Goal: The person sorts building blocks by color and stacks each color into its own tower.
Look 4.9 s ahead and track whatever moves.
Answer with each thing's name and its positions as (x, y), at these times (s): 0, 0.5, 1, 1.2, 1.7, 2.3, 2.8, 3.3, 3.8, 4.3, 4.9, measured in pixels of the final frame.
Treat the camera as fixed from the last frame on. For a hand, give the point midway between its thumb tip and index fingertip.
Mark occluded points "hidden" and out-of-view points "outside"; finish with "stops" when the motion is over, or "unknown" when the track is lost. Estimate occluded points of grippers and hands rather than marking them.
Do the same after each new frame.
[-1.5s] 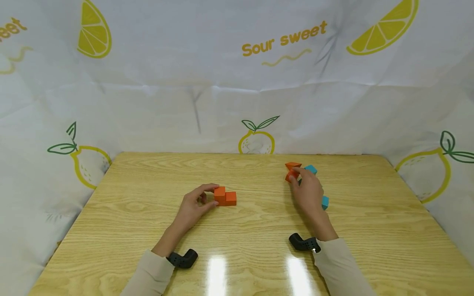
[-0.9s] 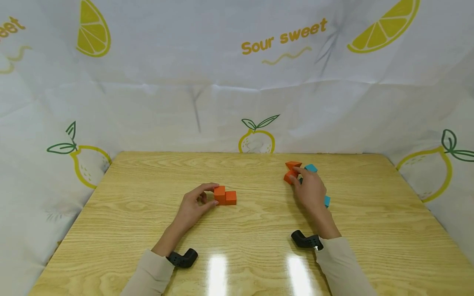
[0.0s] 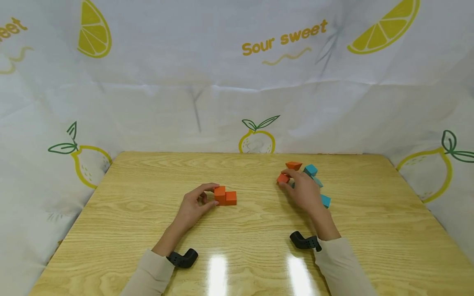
orange cube block: (283, 179) (281, 182) (281, 182) (281, 182) (280, 182) (268, 181) (255, 184) (244, 184) (235, 191) (232, 192) (231, 192)
right hand: (287, 179) (286, 182) (285, 182) (287, 182) (286, 182) (274, 181) (260, 185) (248, 186) (240, 192) stops

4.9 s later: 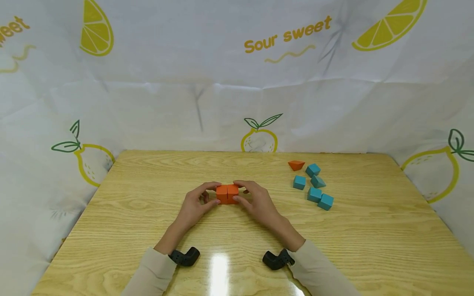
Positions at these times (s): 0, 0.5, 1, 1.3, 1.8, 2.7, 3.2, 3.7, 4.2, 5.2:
orange triangular block: (296, 165) (296, 165) (296, 165) (296, 165) (296, 165) (296, 164) (294, 165) (295, 169) (295, 169) (284, 173)
right hand: (239, 191) (239, 191) (240, 190) (250, 182) (275, 169) (302, 164) (299, 166) (297, 169) (298, 168) (289, 172)

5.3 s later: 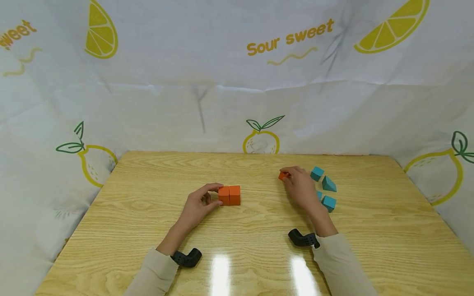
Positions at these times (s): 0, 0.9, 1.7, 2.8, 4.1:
orange triangular block: (284, 176) (271, 179) (272, 177) (262, 172) (240, 180)
right hand: (288, 175) (279, 179) (280, 179) (268, 175) (246, 183)

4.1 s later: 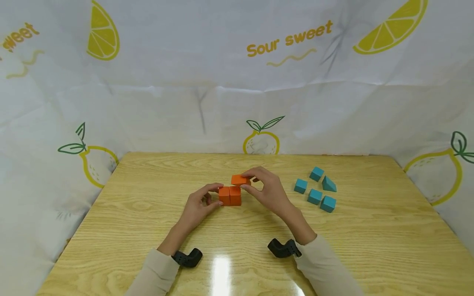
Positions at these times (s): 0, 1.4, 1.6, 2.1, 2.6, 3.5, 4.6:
orange triangular block: (241, 180) (229, 189) stops
right hand: (247, 183) (234, 191) (233, 191) (233, 191) (233, 191) (233, 191) (236, 187)

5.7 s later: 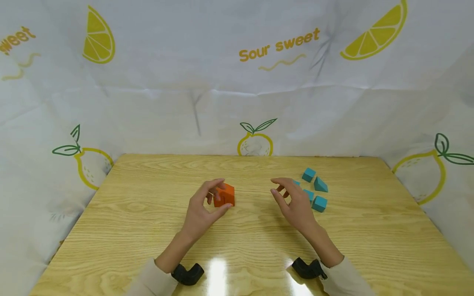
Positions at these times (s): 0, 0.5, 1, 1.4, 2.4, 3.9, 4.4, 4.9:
teal cube block: (309, 195) (309, 195) (307, 195) (306, 195) (300, 199) (267, 203) (263, 205) (262, 206)
left hand: (233, 195) (274, 215) (285, 218) (282, 221) (281, 221) (267, 206) stops
right hand: (278, 187) (306, 193) (311, 195) (311, 195) (306, 198) (272, 202) (269, 205) (269, 205)

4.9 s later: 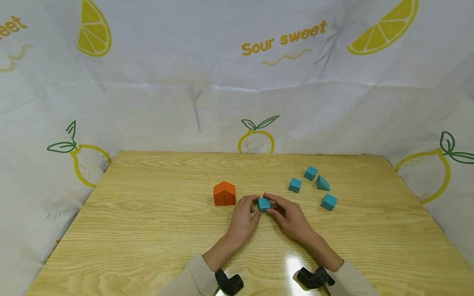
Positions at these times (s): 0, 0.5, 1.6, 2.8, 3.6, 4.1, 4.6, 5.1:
teal cube block: (295, 185) (295, 185) (295, 185) (294, 185) (293, 185) (288, 188) (279, 194) (275, 198)
right hand: (271, 204) (272, 204) (304, 185) (304, 185) (303, 185) (297, 188) (289, 194) (285, 198)

